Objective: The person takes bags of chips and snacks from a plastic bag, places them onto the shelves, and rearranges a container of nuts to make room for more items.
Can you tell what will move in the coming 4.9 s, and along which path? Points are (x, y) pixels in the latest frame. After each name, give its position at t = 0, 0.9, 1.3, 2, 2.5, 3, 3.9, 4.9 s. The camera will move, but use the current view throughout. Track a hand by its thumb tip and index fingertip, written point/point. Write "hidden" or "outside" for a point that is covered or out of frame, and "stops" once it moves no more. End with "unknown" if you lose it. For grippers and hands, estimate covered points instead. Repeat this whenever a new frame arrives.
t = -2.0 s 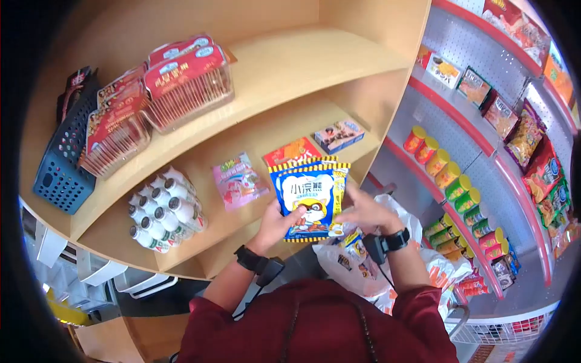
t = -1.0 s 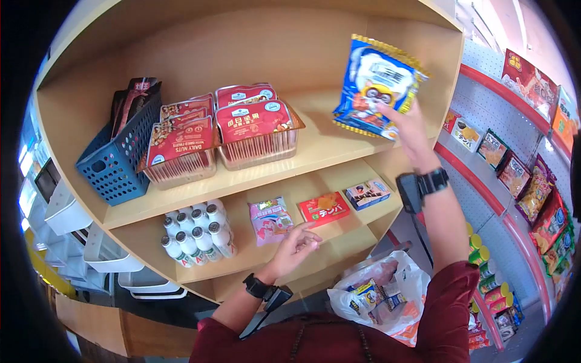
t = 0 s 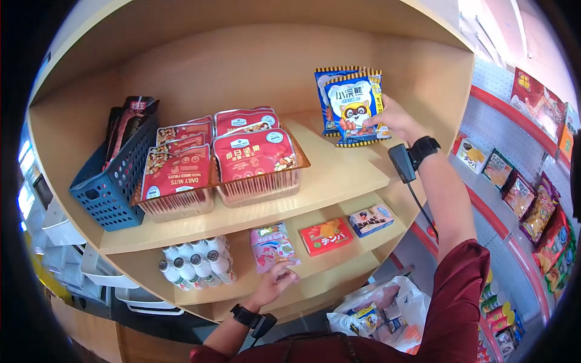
bunch of blue raccoon snack packets: (352, 106) (285, 93) stops
blue raccoon snack packet: hidden hidden hidden (369, 314) (369, 314) (370, 317) (375, 318) (323, 308)
left hand: (293, 277)/(295, 265) (277, 275)/(279, 267) (279, 275)/(280, 266) (295, 299)/(298, 292) (311, 320)/(312, 313) (318, 333)/(318, 327) (327, 329)/(327, 324) (316, 310)/(317, 306)
right hand: (363, 124)/(361, 100) (292, 106)/(290, 92) (314, 90)/(318, 82) (443, 270)/(443, 268) (373, 325)/(382, 323) (372, 328)/(387, 322) (381, 323)/(384, 318) (387, 316)/(392, 311)

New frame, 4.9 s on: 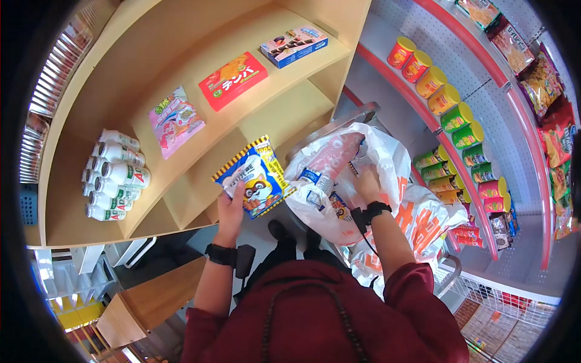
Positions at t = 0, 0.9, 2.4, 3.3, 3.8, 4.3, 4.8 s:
blue raccoon snack packet: (253, 179) (251, 181) (224, 167) (222, 156) (203, 148) hidden hidden
blue raccoon snack packet: hidden (359, 168) (266, 181) (240, 174) (218, 185) hidden hidden
left hand: (240, 184)/(243, 178) (227, 181)/(238, 178) (224, 184)/(234, 178) (227, 178)/(226, 168) (200, 198)/(197, 169) (156, 197)/(159, 181) (138, 171)/(144, 159)
right hand: (352, 174)/(358, 167) (373, 166)/(372, 168) (287, 186)/(285, 182) (283, 167)/(285, 150) (237, 192)/(237, 146) unknown

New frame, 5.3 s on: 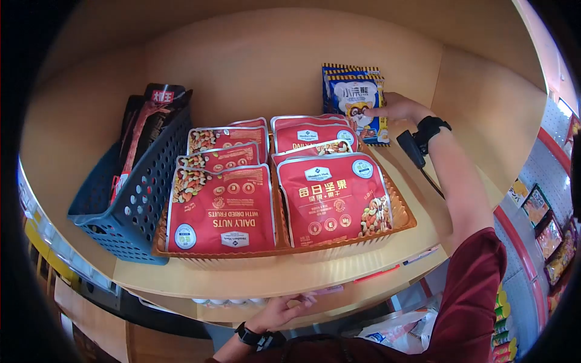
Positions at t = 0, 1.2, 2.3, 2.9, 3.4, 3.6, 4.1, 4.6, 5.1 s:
blue raccoon snack packet: hidden (388, 346) (381, 341) (411, 337) (369, 326) (360, 325) (362, 325) (376, 323) (369, 323)
blue raccoon snack packet: hidden hidden hidden (400, 362) (400, 362) (396, 362) (410, 350) (421, 332) (407, 343)
left hand: (307, 305)/(314, 299) (324, 337)/(329, 329) (363, 348)/(364, 343) (373, 341)/(371, 342) (364, 338)/(360, 327) (358, 338)/(354, 328) (360, 335)/(357, 326) (371, 332)/(368, 322) (362, 330)/(358, 319)
right hand: (365, 111)/(365, 101) (469, 293)/(468, 293) (382, 344)/(394, 340) (407, 351)/(405, 346) (397, 353)/(401, 343) outside/(393, 355) (406, 351)/(412, 345) (422, 329)/(423, 321) (409, 336)/(410, 324)

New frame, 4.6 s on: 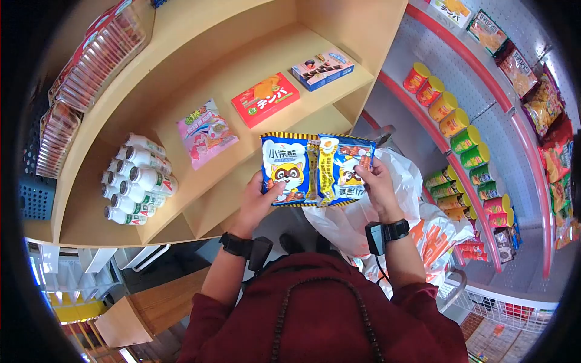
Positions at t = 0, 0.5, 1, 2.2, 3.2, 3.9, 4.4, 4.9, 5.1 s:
blue raccoon snack packet: (290, 170) (274, 170) (264, 216) hidden outside hidden hidden hidden hidden
blue raccoon snack packet: (345, 169) (306, 185) (261, 194) hidden outside stops
left hand: (283, 183)/(279, 171) (264, 182)/(260, 169) (263, 201)/(262, 184) (181, 159)/(180, 140) (174, 159)/(173, 148) (205, 196)/(205, 189) (309, 189)/(309, 183) (328, 209)/(330, 200) (327, 208)/(327, 199)
right hand: (357, 167)/(356, 157) (327, 177)/(322, 159) (269, 185)/(255, 168) unknown

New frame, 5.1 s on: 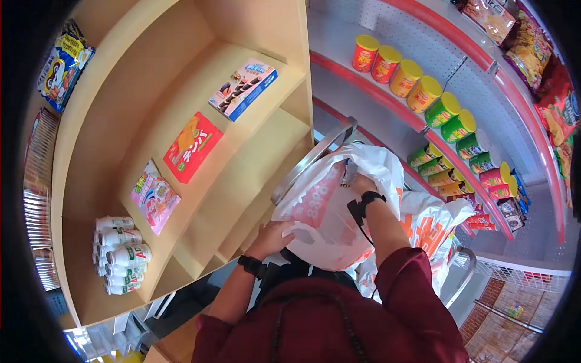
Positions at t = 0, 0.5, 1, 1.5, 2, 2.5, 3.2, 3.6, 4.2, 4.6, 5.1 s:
blue raccoon snack packet: (349, 172) (343, 184) (275, 203) (219, 241) hidden hidden hidden hidden hidden hidden hidden
white plastic bag with orange print: (336, 205) (337, 210) (329, 215) (329, 215) (329, 215) (329, 215) (329, 215) (329, 215) (330, 220) (335, 243) (312, 285)
left hand: (294, 235)/(293, 224) (285, 228)/(284, 218) (250, 226)/(255, 215) (200, 255)/(198, 242) (170, 257)/(160, 239) (157, 240)/(154, 227) (162, 236)/(160, 226) (209, 251)/(209, 242) (270, 266)/(269, 255) (318, 263)/(314, 244) (281, 312)/(277, 300)
right hand: (353, 181)/(357, 173) (344, 190)/(346, 180) (306, 206)/(295, 183) (237, 247)/(232, 227) (71, 42)/(97, 1) unknown

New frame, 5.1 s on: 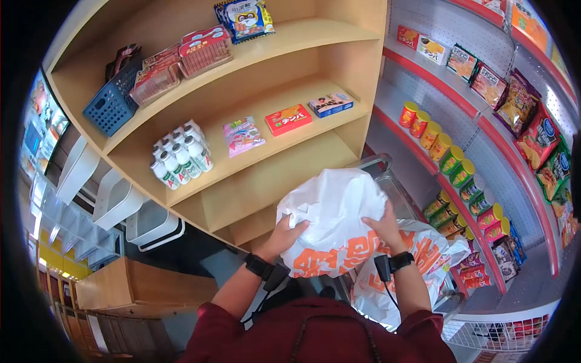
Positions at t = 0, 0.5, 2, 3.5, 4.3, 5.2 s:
white plastic bag with orange print: (332, 222) (283, 230) (403, 198) (383, 203) stops
white plastic bag of assorted snacks: (413, 270) (413, 270) (413, 270) (405, 280) (411, 272) (453, 259)
left hand: (305, 222)/(306, 216) (252, 219)/(234, 195) (271, 246)/(273, 238) (323, 262)/(329, 254) (375, 275)/(373, 275) (398, 167)/(403, 165)
right hand: (365, 217)/(382, 196) (325, 238)/(326, 229) (397, 235)/(392, 234) (370, 285)/(376, 278) (447, 279)/(452, 275) (567, 219)/(563, 221)

